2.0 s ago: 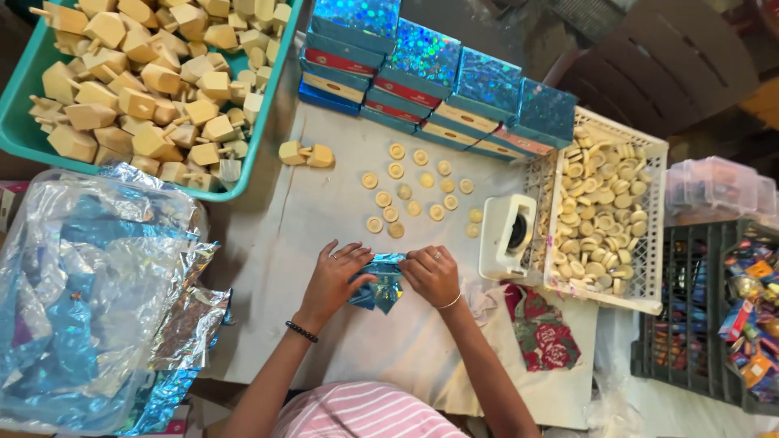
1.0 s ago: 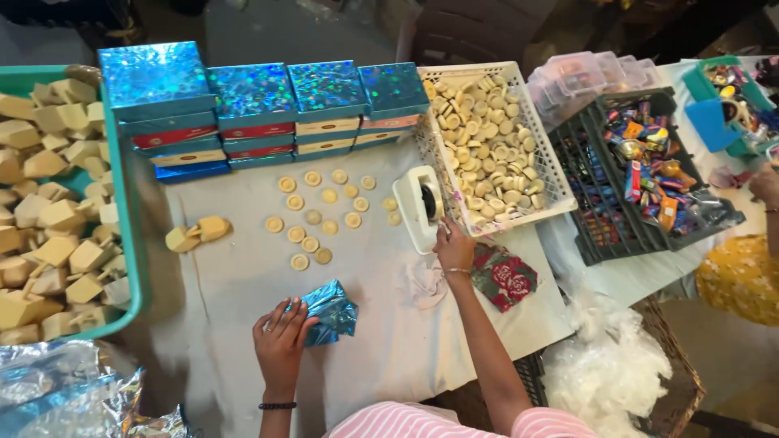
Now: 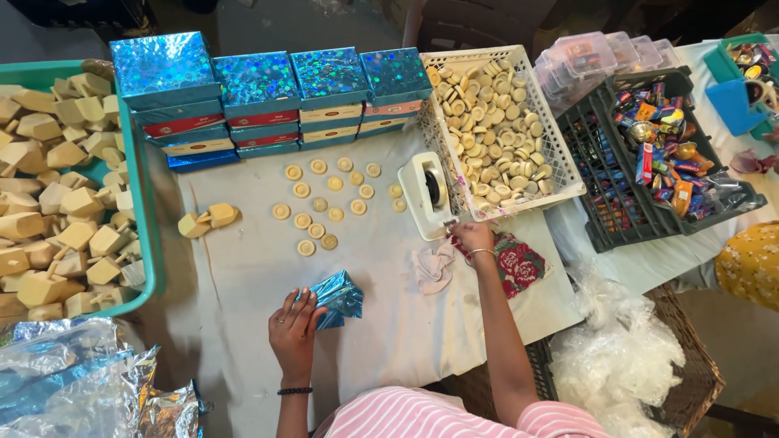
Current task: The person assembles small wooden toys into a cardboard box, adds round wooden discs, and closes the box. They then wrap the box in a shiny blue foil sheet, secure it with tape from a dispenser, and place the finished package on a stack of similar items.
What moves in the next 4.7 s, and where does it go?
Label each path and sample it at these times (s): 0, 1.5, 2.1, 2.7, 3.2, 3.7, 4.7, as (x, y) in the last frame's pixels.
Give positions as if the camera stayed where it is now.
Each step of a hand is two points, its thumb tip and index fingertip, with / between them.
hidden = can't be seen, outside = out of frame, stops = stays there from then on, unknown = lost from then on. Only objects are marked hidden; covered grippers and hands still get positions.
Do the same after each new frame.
small box wrapped in shiny blue foil: (331, 301) (331, 310) (330, 302) (267, 310) (315, 284) (352, 282) (344, 286)
left hand: (324, 310)/(313, 294) (327, 318)/(316, 304) (322, 313)/(309, 300) (230, 308)/(222, 301) (278, 291)/(274, 278) (337, 293)/(306, 274) (339, 310)/(319, 278)
right hand: (450, 226)/(451, 232) (333, 296)/(345, 252) (360, 329)/(361, 287) (327, 339)/(320, 334) (335, 310)/(328, 288) (356, 281)/(369, 242) (369, 298)/(359, 258)

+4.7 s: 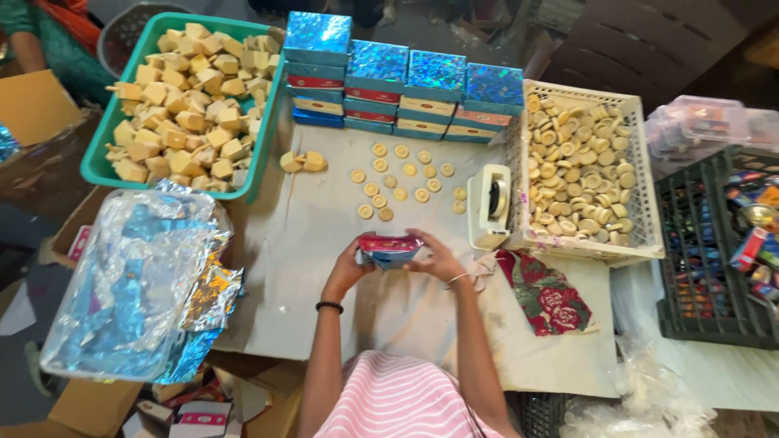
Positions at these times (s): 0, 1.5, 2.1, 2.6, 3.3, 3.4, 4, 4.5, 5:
small box wrapped in shiny blue foil: (389, 249) (393, 242) (391, 242) (394, 237) stops
left hand: (378, 268)/(373, 235) (384, 233)/(370, 217) (395, 279)/(394, 244) (393, 261)/(403, 237) (389, 253)/(393, 229) (387, 255)/(391, 230) (388, 247)/(390, 229) (373, 225)/(366, 223) (378, 231)/(375, 229)
right hand: (406, 266)/(411, 230) (392, 245)/(398, 237) (409, 228)/(414, 225) (430, 243)/(424, 238) (408, 249)/(405, 235) (413, 239)/(412, 228) (404, 237)/(400, 232) stops

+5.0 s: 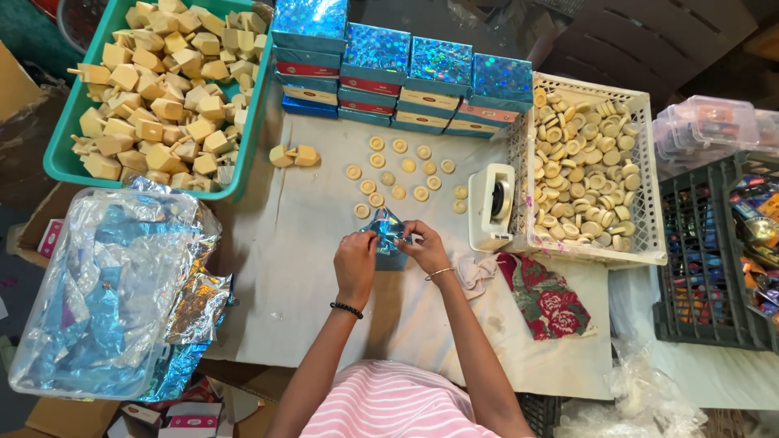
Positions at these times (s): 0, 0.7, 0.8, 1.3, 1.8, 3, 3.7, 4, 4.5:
left hand: (376, 238)/(372, 235) (378, 237)/(361, 221) (377, 237)/(363, 223) (379, 237)/(366, 225) (378, 241)/(362, 228) (369, 236)/(364, 227) (383, 242)/(378, 225) (380, 239)/(369, 218) (376, 228)/(378, 237)
right hand: (397, 243)/(407, 238) (396, 246)/(397, 240) (396, 248)/(392, 242) (397, 249)/(387, 239) (398, 249)/(388, 238) (399, 250)/(388, 238) (398, 251)/(389, 239) (397, 254)/(405, 215) (400, 259)/(404, 231)

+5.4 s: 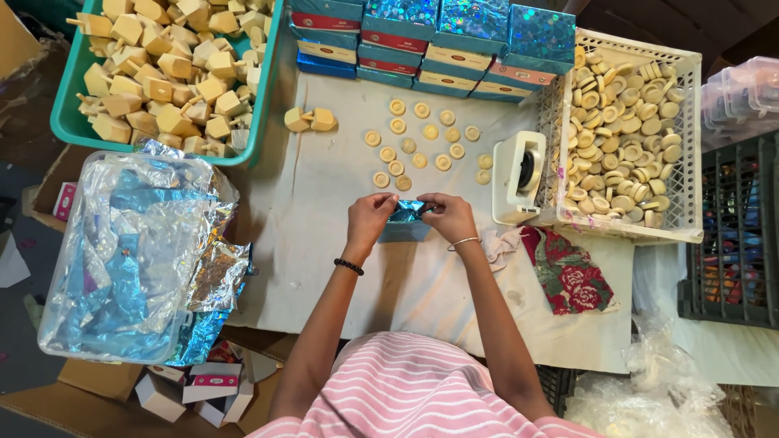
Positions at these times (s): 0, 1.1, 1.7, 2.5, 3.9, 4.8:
left hand: (395, 196)/(394, 198) (399, 209)/(393, 186) (398, 209)/(397, 207) (405, 212)/(402, 205) (403, 213)/(403, 205) (398, 213)/(395, 195)

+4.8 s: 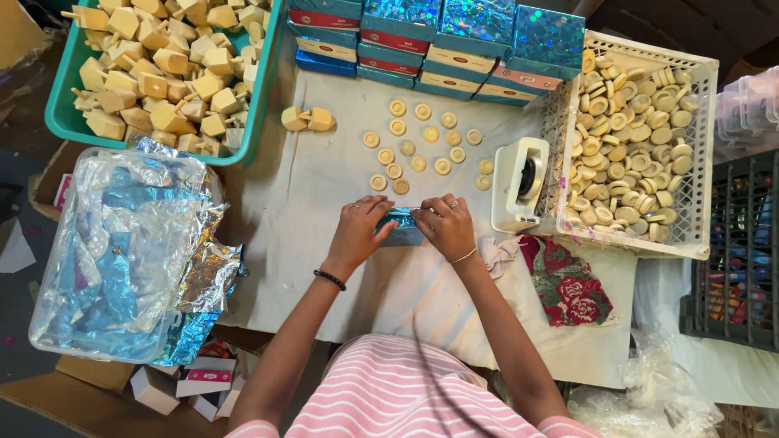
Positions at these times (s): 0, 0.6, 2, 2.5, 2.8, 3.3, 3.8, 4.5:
small box wrapped in shiny blue foil: (400, 226) (404, 223) (411, 225) stops
left hand: (391, 220)/(388, 201) (386, 232)/(390, 212) (395, 237)/(395, 218) stops
right hand: (417, 218)/(414, 213) (416, 276)/(399, 249) unknown

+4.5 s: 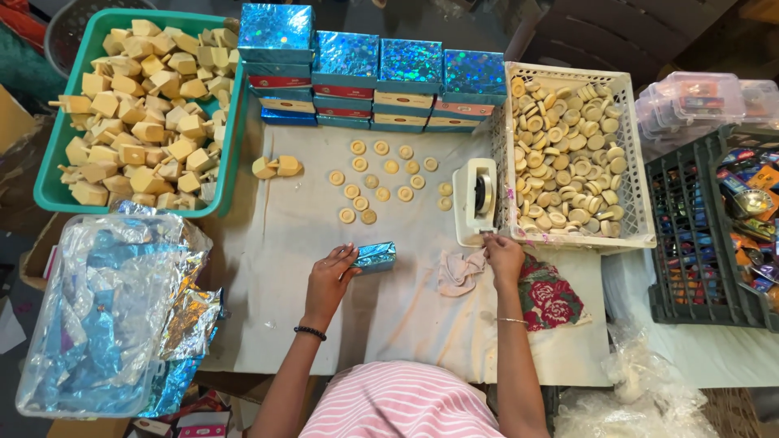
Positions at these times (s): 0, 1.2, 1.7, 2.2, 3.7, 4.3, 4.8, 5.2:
small box wrapped in shiny blue foil: (374, 257) (359, 260) (359, 256) (346, 250) (330, 29) (321, 34) stops
left hand: (360, 269)/(356, 251) (357, 273)/(357, 255) (356, 272)/(355, 254) (340, 259)/(335, 234) (317, 286)/(312, 264) (316, 287)/(311, 264) (312, 287)/(305, 265) (300, 325)/(292, 303)
right hand: (486, 234)/(484, 238) (371, 247)/(400, 229) (369, 263)/(402, 240) (370, 273)/(385, 243) (357, 68)/(346, 54) (347, 149)/(345, 117) (375, 270)/(378, 248) (381, 268)/(385, 245)

